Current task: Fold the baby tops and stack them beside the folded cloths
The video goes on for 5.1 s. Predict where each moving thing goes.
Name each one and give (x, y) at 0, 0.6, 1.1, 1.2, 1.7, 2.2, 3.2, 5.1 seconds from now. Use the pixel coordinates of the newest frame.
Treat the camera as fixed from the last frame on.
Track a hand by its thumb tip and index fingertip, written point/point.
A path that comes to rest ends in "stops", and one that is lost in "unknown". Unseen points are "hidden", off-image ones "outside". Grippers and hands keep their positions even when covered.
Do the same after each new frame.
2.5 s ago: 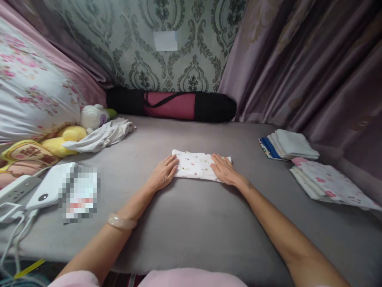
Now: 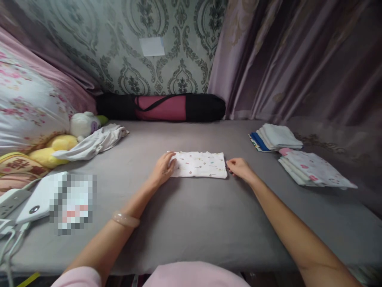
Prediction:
white baby top with small colorful print: (199, 165) (199, 163) (198, 159) (196, 160) (179, 163) (175, 160) (173, 162) (183, 163)
left hand: (175, 160)/(177, 155) (195, 161)/(197, 160) (196, 163)/(197, 156) (196, 163)/(197, 156) (178, 164)/(179, 158) (166, 160)/(169, 167) (170, 165)/(171, 162) unknown
right hand: (226, 162)/(225, 165) (214, 163)/(216, 165) (213, 153)/(212, 151) (205, 151)/(205, 149) (178, 160)/(176, 158) (168, 159)/(171, 158) (180, 156)/(182, 150) (196, 158)/(190, 160)

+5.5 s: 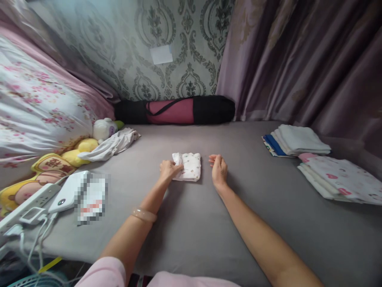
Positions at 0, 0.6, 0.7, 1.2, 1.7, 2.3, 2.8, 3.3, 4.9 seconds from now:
white baby top with small colorful print: (187, 167) (180, 151) (178, 148) (193, 158) (191, 159) (196, 160) stops
left hand: (181, 166)/(177, 170) (182, 146)/(178, 145) (180, 144)/(178, 141) (199, 149)/(196, 148) (207, 153)/(203, 146) (194, 146)/(193, 140) (196, 158)/(191, 151) (183, 154)/(182, 149) (192, 155)/(191, 147)
right hand: (219, 155)/(210, 157) (222, 154)/(213, 156) (221, 154)/(213, 157) (221, 153)/(213, 156) (225, 153)/(217, 155) (225, 154)/(218, 155) (222, 154)/(215, 155) (204, 160)/(200, 157) (204, 154)/(202, 152)

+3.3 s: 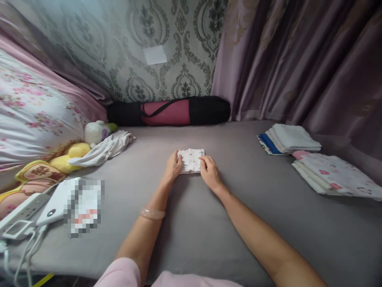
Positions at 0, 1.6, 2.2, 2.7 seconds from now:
white baby top with small colorful print: (191, 161) (194, 162) (246, 168) (363, 156)
left hand: (181, 156)/(180, 151) (190, 157)/(189, 149) (203, 164)/(200, 158) (197, 164)/(195, 162)
right hand: (203, 161)/(198, 159) (202, 156)/(200, 153) (250, 160)/(245, 152) (370, 141)/(365, 139)

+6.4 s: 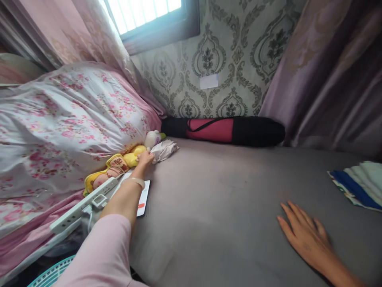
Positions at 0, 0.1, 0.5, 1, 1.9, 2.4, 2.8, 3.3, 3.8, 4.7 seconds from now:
pale pink long-sleeved baby top: (164, 150) (166, 151) (189, 156) (219, 176) (251, 186) (254, 196) (253, 197) (258, 191) (261, 189) (265, 184)
left hand: (157, 153)/(153, 156) (163, 148)/(161, 150) (193, 142)/(190, 145) (233, 161)/(229, 165) (247, 177)/(247, 175) (254, 183)/(258, 189) (257, 185)/(241, 192) (238, 171)/(235, 176) (248, 199)/(241, 194) (229, 167)/(230, 168)
right hand: (282, 220)/(281, 206) (282, 220)/(281, 206) (282, 219)/(280, 206) (263, 194)/(256, 185) (272, 171)/(271, 169) (265, 184)/(255, 178) (260, 187)/(252, 183) (280, 168)/(278, 171) (284, 167)/(281, 170) (289, 163)/(284, 163)

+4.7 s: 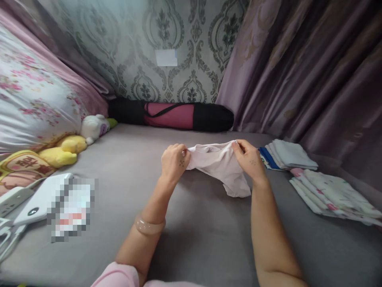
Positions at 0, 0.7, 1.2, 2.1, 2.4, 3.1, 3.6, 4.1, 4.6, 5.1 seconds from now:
pale pink long-sleeved baby top: (216, 163) (206, 157) (216, 137) (208, 143) (207, 146) (239, 196) (198, 210) (197, 210) (197, 209) (194, 188)
left hand: (186, 152)/(188, 153) (185, 112)/(178, 112) (187, 88)/(182, 92) (186, 95)/(185, 100) (183, 91)/(181, 96) (148, 86)/(152, 72) (180, 150)/(179, 152) (184, 161)/(182, 162) (187, 159)/(182, 157) (186, 148)/(180, 146)
right hand: (233, 144)/(230, 144) (244, 119)/(236, 114) (250, 98)/(243, 101) (241, 100)/(235, 99) (252, 96)/(244, 93) outside/(376, 71) (227, 155)/(223, 155) (215, 166)/(213, 163) (213, 163)/(212, 164) (209, 153)/(209, 152)

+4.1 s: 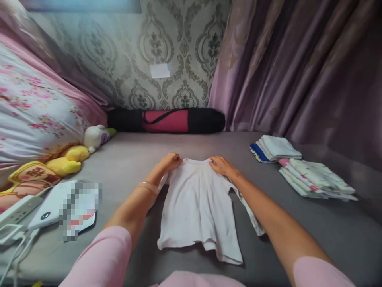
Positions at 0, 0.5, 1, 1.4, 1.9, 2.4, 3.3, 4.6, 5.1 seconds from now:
pale pink long-sleeved baby top: (197, 206) (197, 205) (194, 187) (193, 184) stops
left hand: (182, 161)/(180, 162) (185, 159)/(180, 158) (183, 150)/(178, 148) (184, 149)/(179, 146) (212, 156)/(213, 156) (218, 161)/(214, 154) (225, 168)/(219, 156) (225, 166)/(219, 155) (155, 169)/(152, 167)
right hand: (210, 163)/(209, 161) (209, 161)/(209, 162) (205, 152)/(205, 152) (209, 145)/(209, 151) (223, 158)/(225, 165) (259, 159)/(257, 158) (267, 166)/(266, 166) (258, 172)/(262, 168) (254, 167)/(258, 163)

